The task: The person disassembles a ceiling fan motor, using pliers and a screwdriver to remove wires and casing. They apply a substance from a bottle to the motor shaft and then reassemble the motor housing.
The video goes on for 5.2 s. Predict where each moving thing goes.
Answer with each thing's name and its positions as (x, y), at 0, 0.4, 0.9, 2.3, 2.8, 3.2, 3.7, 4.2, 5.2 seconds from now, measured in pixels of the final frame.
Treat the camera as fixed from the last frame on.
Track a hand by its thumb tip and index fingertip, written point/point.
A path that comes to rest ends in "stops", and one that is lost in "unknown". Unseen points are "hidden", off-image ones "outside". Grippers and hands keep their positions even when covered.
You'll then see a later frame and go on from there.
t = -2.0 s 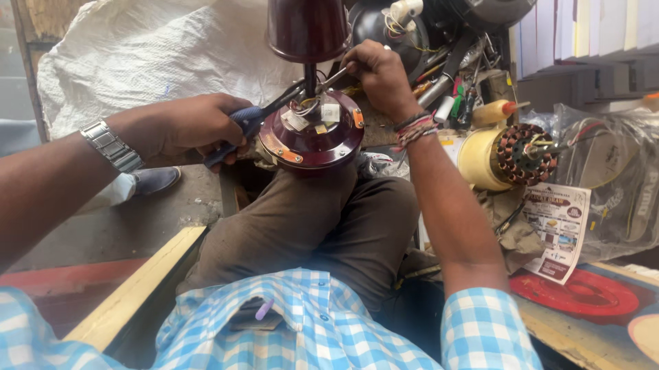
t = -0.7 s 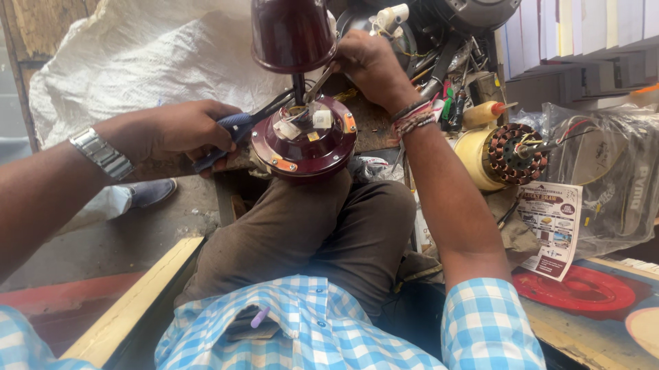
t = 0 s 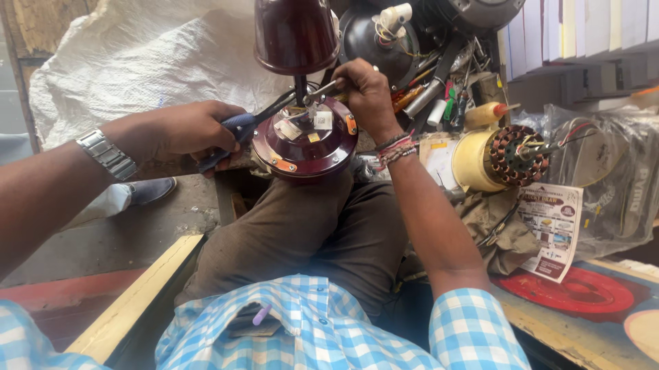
blue-handled pliers: (245, 125) (245, 124) (245, 123) (244, 124) (246, 124) (248, 124) (225, 116) (363, 197) (432, 125)
steel wrench: (327, 88) (328, 88) (323, 86) (325, 82) (328, 85) (331, 88) (356, 66) (408, 167) hidden
left hand: (239, 147)/(249, 143) (240, 143)/(254, 131) (244, 145)/(255, 135) (244, 143)/(250, 141) (246, 144)/(250, 144) (247, 146)/(250, 145) (217, 128)/(221, 126) (353, 207)/(353, 207) (257, 106)/(252, 95)
right hand: (340, 78)/(337, 76) (347, 71)/(344, 67) (334, 80)/(328, 65) (342, 63)/(335, 55) (346, 69)/(346, 67) (350, 78)/(346, 78) (383, 61)/(377, 58) (414, 177)/(414, 167) (498, 94)/(529, 82)

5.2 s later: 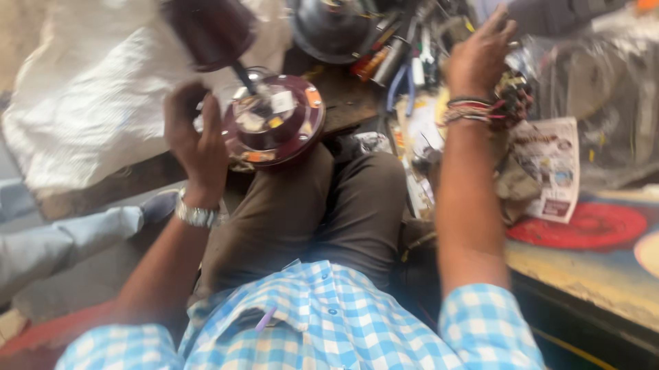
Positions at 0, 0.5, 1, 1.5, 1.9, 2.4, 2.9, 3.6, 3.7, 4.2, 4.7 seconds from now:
oil bottle with red cap: hidden hidden (371, 72) (316, 97) (314, 99) (330, 96) (332, 102) (313, 104) (314, 105) (317, 105) (335, 103)
left hand: (215, 98)/(208, 89) (248, 60)/(246, 51) (259, 55)/(256, 42) (257, 56)/(260, 45) (260, 55)/(257, 42) (252, 54)/(256, 43) (259, 50)/(251, 35) (264, 42)/(249, 28) (261, 43)/(241, 24) (250, 54)/(243, 43) (254, 53)/(250, 38)
right hand: (471, 34)/(500, 13) (457, 55)/(470, 55) (359, 84)/(398, 35) (302, 111)/(331, 72) (301, 113)/(328, 77) (317, 109)/(350, 73) (320, 115)/(351, 82) (303, 118)/(331, 84) (303, 119)/(332, 85) (305, 121)/(334, 88) (325, 115)/(357, 86)

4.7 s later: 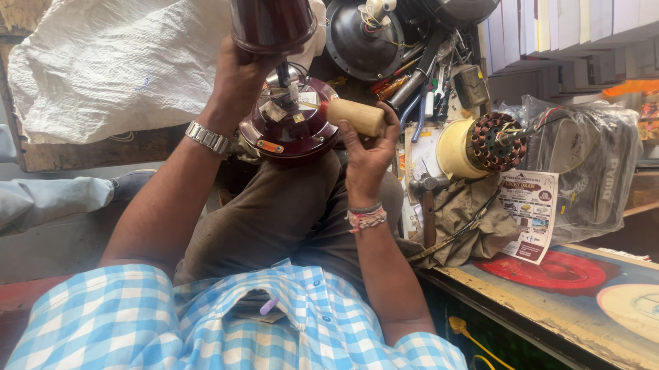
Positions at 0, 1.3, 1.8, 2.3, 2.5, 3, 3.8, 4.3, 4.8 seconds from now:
oil bottle with red cap: (354, 116) (334, 119) (333, 118) (357, 122) (353, 126) (352, 129) (334, 122) (395, 147) (394, 164)
left hand: (288, 52)/(288, 38) (291, 50)/(287, 37) (291, 49)/(286, 33) (282, 47)/(279, 36) (272, 48)/(274, 42) (287, 53)/(284, 36) (284, 49)/(285, 36) (283, 49)/(284, 40) (283, 52)/(277, 35)
right hand: (343, 125)/(377, 105) (321, 128)/(356, 106) (318, 128)/(353, 107) (346, 130)/(381, 114) (338, 135)/(375, 116) (336, 139)/(375, 118) (319, 130)/(354, 111) (396, 153)/(414, 141) (403, 171)/(406, 155)

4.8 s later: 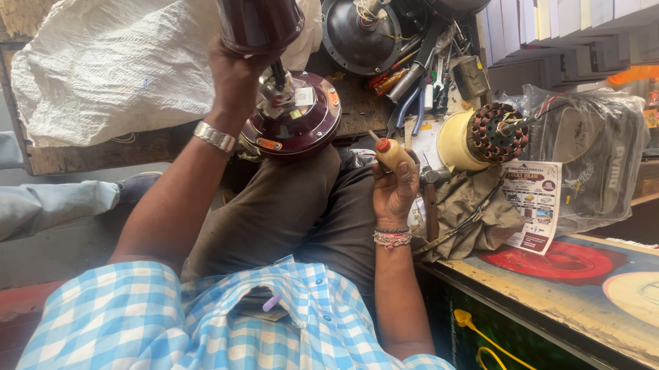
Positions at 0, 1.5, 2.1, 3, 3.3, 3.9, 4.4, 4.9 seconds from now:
maroon ceiling fan motor with downrod and canopy: (290, 115) (290, 115) (289, 114) (152, 69) (155, 69) (152, 61) (158, 65) (155, 66)
oil bottle with red cap: (394, 157) (399, 158) (400, 159) (401, 152) (451, 109) (467, 93) stops
left hand: (281, 48)/(274, 33) (280, 47)/(281, 38) (276, 49)/(279, 44) (121, 44)/(82, 21) (159, 62)/(118, 29) (86, 53)/outside (135, 30)/outside (122, 106)/(97, 95)
right hand: (404, 165)/(407, 148) (413, 166)/(405, 147) (413, 165)/(404, 147) (411, 162)/(401, 146) (449, 116)/(461, 112) (458, 88)/(500, 84) (357, 142)/(392, 120) (351, 160)/(360, 145)

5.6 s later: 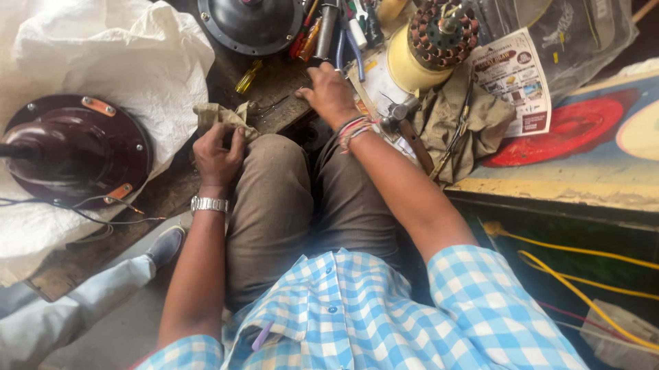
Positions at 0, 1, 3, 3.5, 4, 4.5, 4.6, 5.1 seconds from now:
small yellow screwdriver: (248, 77) (248, 77) (248, 77) (255, 70) (337, 123) (322, 199) (319, 216) (297, 324)
left hand: (241, 125)/(234, 128) (235, 108)/(228, 110) (226, 118)/(221, 114) (249, 82)/(246, 83) (318, 155)/(307, 142) (282, 328)/(293, 312) (279, 331)/(278, 320) (265, 333)/(282, 298)
right hand: (299, 84)/(309, 70) outside (557, 242)/(596, 244) (328, 113)/(335, 97) (326, 154)/(311, 126) (348, 362)/(315, 353) (312, 343)/(294, 335) (327, 332)/(311, 313)

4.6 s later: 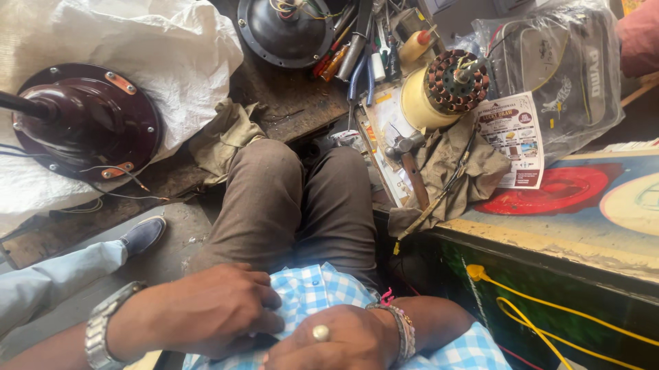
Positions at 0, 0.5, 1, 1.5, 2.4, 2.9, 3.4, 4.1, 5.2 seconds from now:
small yellow screwdriver: (321, 234) (283, 340) (269, 335) (269, 335) (269, 335) hidden hidden hidden hidden
folded purple banknote: hidden hidden hidden (42, 240) (339, 177) (293, 243) (254, 298) hidden hidden
left hand: (259, 345)/(259, 333) (243, 345)/(266, 311) (276, 41)/(268, 40) (290, 69)/(284, 66) (246, 299)/(277, 239) (252, 333)/(263, 306) (237, 328)/(270, 299) (234, 127)/(232, 120) (234, 133)/(230, 124)
right hand: (290, 364)/(273, 352) (309, 354)/(296, 332) (305, 114)/(304, 105) (240, 154)/(224, 131) (334, 182)/(336, 166) outside (242, 359)/(246, 346) unknown

